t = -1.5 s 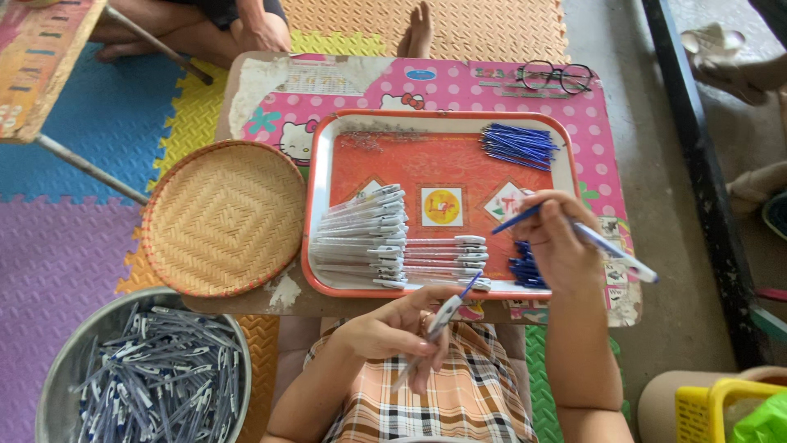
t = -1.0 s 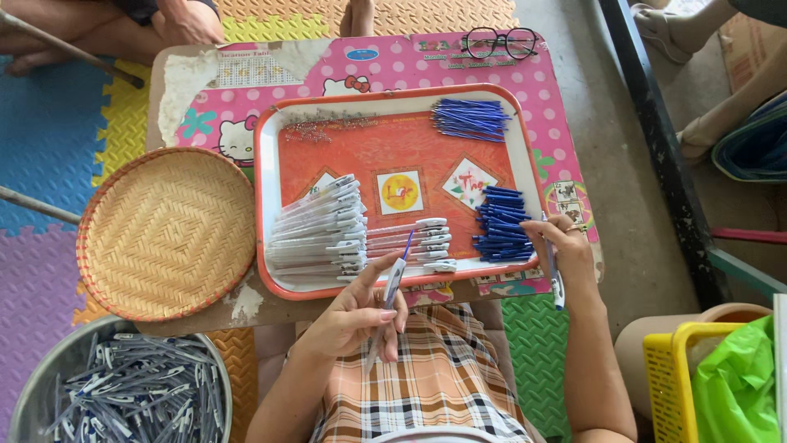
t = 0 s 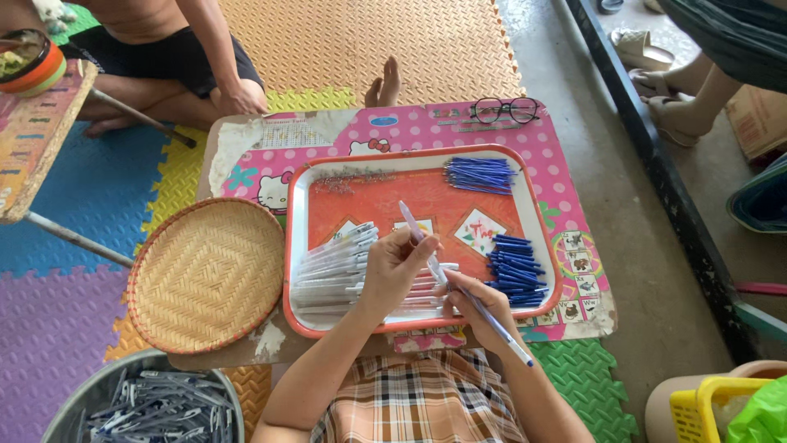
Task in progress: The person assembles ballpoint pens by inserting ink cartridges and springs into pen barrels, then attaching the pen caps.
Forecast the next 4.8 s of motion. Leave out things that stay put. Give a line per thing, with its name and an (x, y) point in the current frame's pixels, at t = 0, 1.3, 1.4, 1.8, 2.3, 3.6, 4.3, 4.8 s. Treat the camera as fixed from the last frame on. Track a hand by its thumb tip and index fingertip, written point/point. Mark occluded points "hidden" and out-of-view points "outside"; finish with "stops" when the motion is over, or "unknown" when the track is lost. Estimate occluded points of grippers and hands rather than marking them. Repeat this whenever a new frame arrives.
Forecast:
white and blue ballpoint pen: (489, 320) (515, 222) (506, 193) (501, 195) (459, 349) (500, 314) (442, 331) (483, 304)
clear pen barrel with white clip: (422, 244) (339, 192) (329, 185) (328, 188) (378, 313) hidden hidden hidden
left hand: (440, 241)/(437, 254) (346, 203)/(345, 199) (337, 194)/(336, 191) (333, 188)/(334, 175) (386, 315)/(346, 282) (220, 406)/(207, 414) unknown
right hand: (446, 297)/(439, 278) (497, 193)/(492, 195) (493, 175)/(487, 169) (471, 170)/(466, 161) (414, 327)/(410, 312) (473, 292)/(476, 283) (396, 322)/(383, 309) (458, 291)/(457, 280)

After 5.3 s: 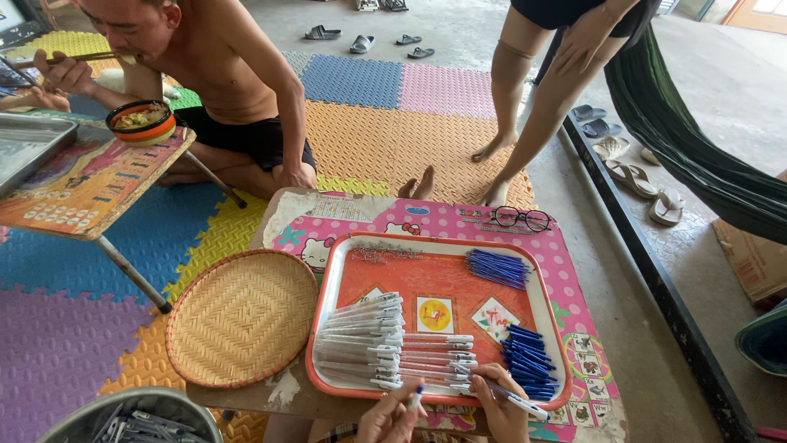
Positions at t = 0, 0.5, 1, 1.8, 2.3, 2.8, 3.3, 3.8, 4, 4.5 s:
white and blue ballpoint pen: (507, 395) (507, 395) (508, 394) (495, 423) (495, 428) (515, 388) (505, 386) (508, 409) (476, 422) (476, 336)
clear pen barrel with white clip: (413, 404) (397, 392) (410, 389) (429, 413) (431, 414) (416, 376) (423, 363) (430, 362) (425, 352) (425, 361)
dark blue pen plunger: (419, 389) (403, 372) (417, 365) hidden hidden (427, 341) (430, 326) (436, 328) (431, 325) hidden
left hand: (416, 410)/(418, 378) (397, 394)/(401, 361) (410, 390)/(418, 358) (442, 416)/(443, 398) (440, 419)/(443, 398) (421, 375)/(431, 359) (414, 357)/(438, 342) (422, 373)/(435, 344) (419, 367)/(433, 342) (429, 370)/(442, 344)
right hand: (477, 378)/(471, 372) (478, 378)/(473, 374) (480, 379)/(476, 371) (451, 394)/(449, 396) (452, 394)/(452, 399) (467, 383)/(468, 374) (456, 373)/(454, 368) (447, 383)/(452, 376) (434, 393)/(436, 379) (442, 329)/(440, 334)

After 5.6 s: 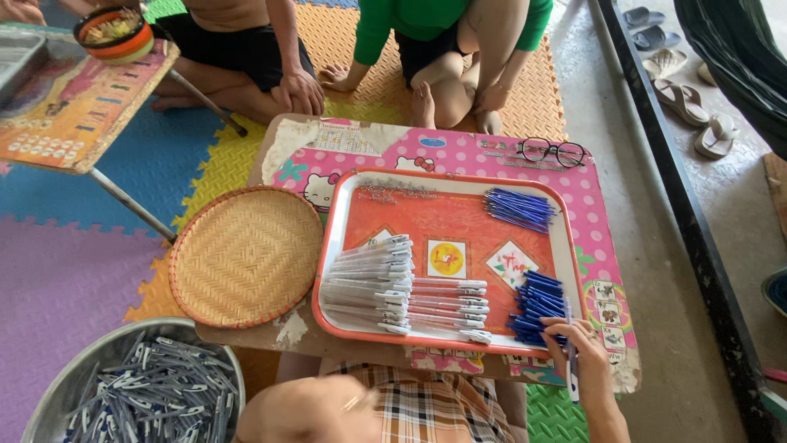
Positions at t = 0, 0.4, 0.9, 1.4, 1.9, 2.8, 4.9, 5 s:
white and blue ballpoint pen: (571, 351) (486, 361) (487, 373) (487, 357) (502, 367) (530, 219) (499, 329) (498, 325)
clear pen barrel with white clip: (439, 363) (440, 380) (435, 335) (438, 299) (463, 339) (328, 147) hidden hidden
left hand: (363, 422)/(365, 411) (463, 363)/(486, 350) (450, 337)/(462, 339) (454, 304)/(452, 310) (459, 338)/(471, 327) (325, 149)/(330, 143) outside/(96, 436) (86, 431)/(79, 423)
right hand: (546, 345)/(545, 334) (481, 379)/(463, 361) (461, 355)/(459, 336) (456, 338)/(450, 329) (470, 344)/(466, 337) (521, 208)/(522, 203) (482, 316)/(478, 302) (482, 317)/(478, 303)

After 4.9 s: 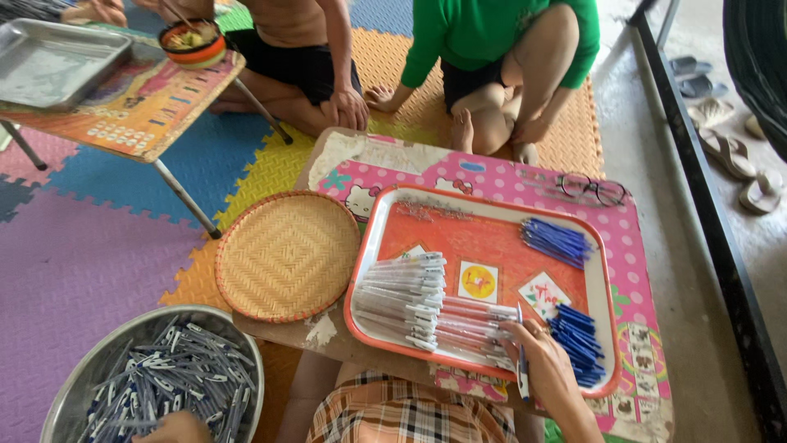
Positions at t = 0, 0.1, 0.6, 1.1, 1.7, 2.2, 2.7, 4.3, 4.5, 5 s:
white and blue ballpoint pen: (521, 354) (520, 351) (525, 400) (490, 402) (512, 410) (555, 379) (560, 372) (597, 356) (569, 329) (520, 362)
clear pen barrel with white clip: hidden (114, 422) (438, 369) (424, 360) (435, 357) (461, 318) (478, 326) (483, 315) (469, 331) (450, 285)
dark blue pen plunger: hidden hidden hidden hidden (455, 327) (470, 277) (490, 291) (514, 292) hidden hidden
left hand: (126, 415)/(122, 407) (114, 400)/(109, 392) (405, 379)/(413, 364) (416, 354)/(431, 356) (435, 354)/(457, 336) (454, 318)/(490, 297) (468, 332)/(503, 307) (470, 324)/(505, 307) (456, 310)/(500, 297) (446, 269)/(460, 286)
right hand: (505, 339)/(502, 325) (505, 340)/(501, 326) (508, 394)/(496, 359) (478, 394)/(463, 376) (475, 396)/(474, 392) (506, 356)/(503, 344) (514, 353)/(509, 339) (561, 345)/(551, 297) (520, 303)/(520, 298) (476, 333)/(479, 313)

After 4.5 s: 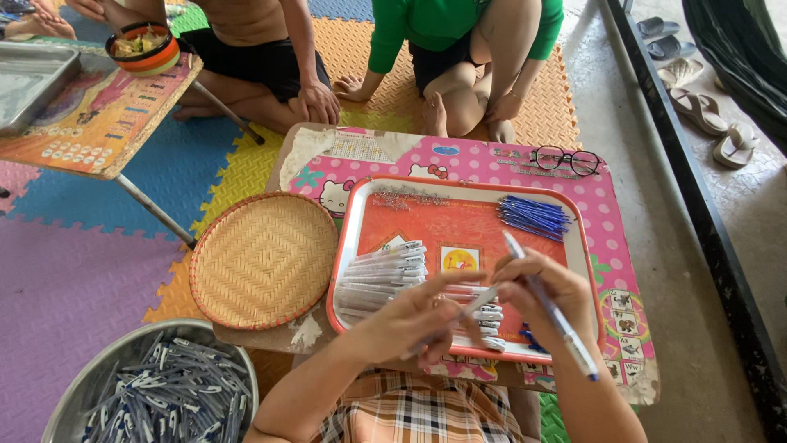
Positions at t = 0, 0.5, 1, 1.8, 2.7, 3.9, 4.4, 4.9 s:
white and blue ballpoint pen: (551, 308) (508, 344) (500, 344) (481, 327) (505, 354) (526, 298) (562, 283) (605, 348)
clear pen barrel with white clip: (453, 320) (431, 275) (433, 271) (410, 265) (428, 290) (450, 313) (447, 328) (438, 327)
dark blue pen plunger: hidden hidden hidden hidden hidden (480, 283) (506, 271) hidden
left hand: (437, 300)/(481, 282) (425, 259)/(441, 275) (433, 274)/(450, 266) (409, 309)/(417, 275) (438, 293)/(439, 278) (461, 323)/(480, 314) (457, 342)/(487, 339) (443, 318)/(458, 302)
right hand: (500, 286)/(501, 281) (463, 320)/(464, 299) (461, 318)/(455, 296) (453, 301)/(442, 286) (467, 326)/(467, 314) (478, 282)/(482, 261) (517, 263)/(508, 244) (566, 322)/(570, 315)

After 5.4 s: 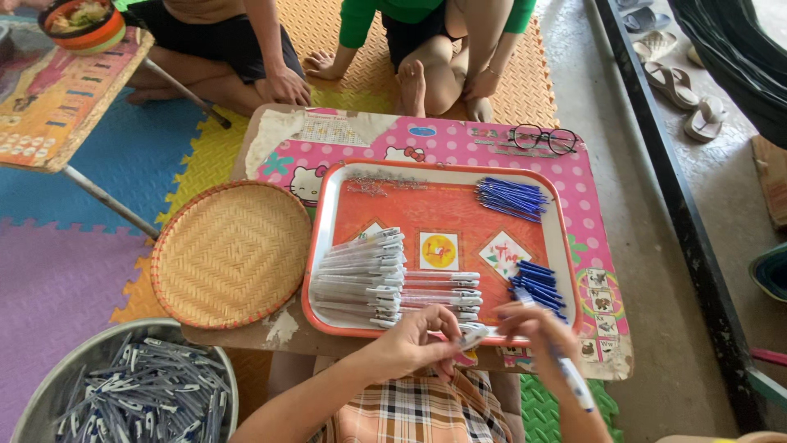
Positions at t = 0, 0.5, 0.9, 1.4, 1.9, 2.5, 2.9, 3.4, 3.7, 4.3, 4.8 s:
white and blue ballpoint pen: (556, 352) (491, 345) (478, 355) (511, 343) (489, 329) (491, 338) (538, 219) (505, 229) (497, 265) (528, 219) (497, 231)
clear pen barrel with white clip: (457, 342) (423, 327) (424, 298) (401, 272) (423, 241) (438, 305) (373, 170) (408, 183) (443, 247) (444, 257) (444, 257)
left hand: (458, 346)/(456, 335) (389, 334)/(427, 322) (426, 298)/(426, 302) (388, 266)/(398, 262) (425, 235)/(425, 227) (428, 292)/(427, 300) (376, 188)/(375, 186) (410, 182)/(411, 177) (292, 251)/(254, 206) (169, 325)/(119, 320) (205, 397)/(177, 401)
right hand: (522, 329)/(507, 322) (462, 326)/(462, 323) (447, 344)/(439, 321) (476, 313)/(465, 300) (460, 310)/(446, 281) (469, 313)/(455, 303) (514, 221)/(512, 214) (472, 207)/(464, 195) (477, 250)/(473, 239) (513, 203)/(526, 185) (482, 216)/(482, 195)

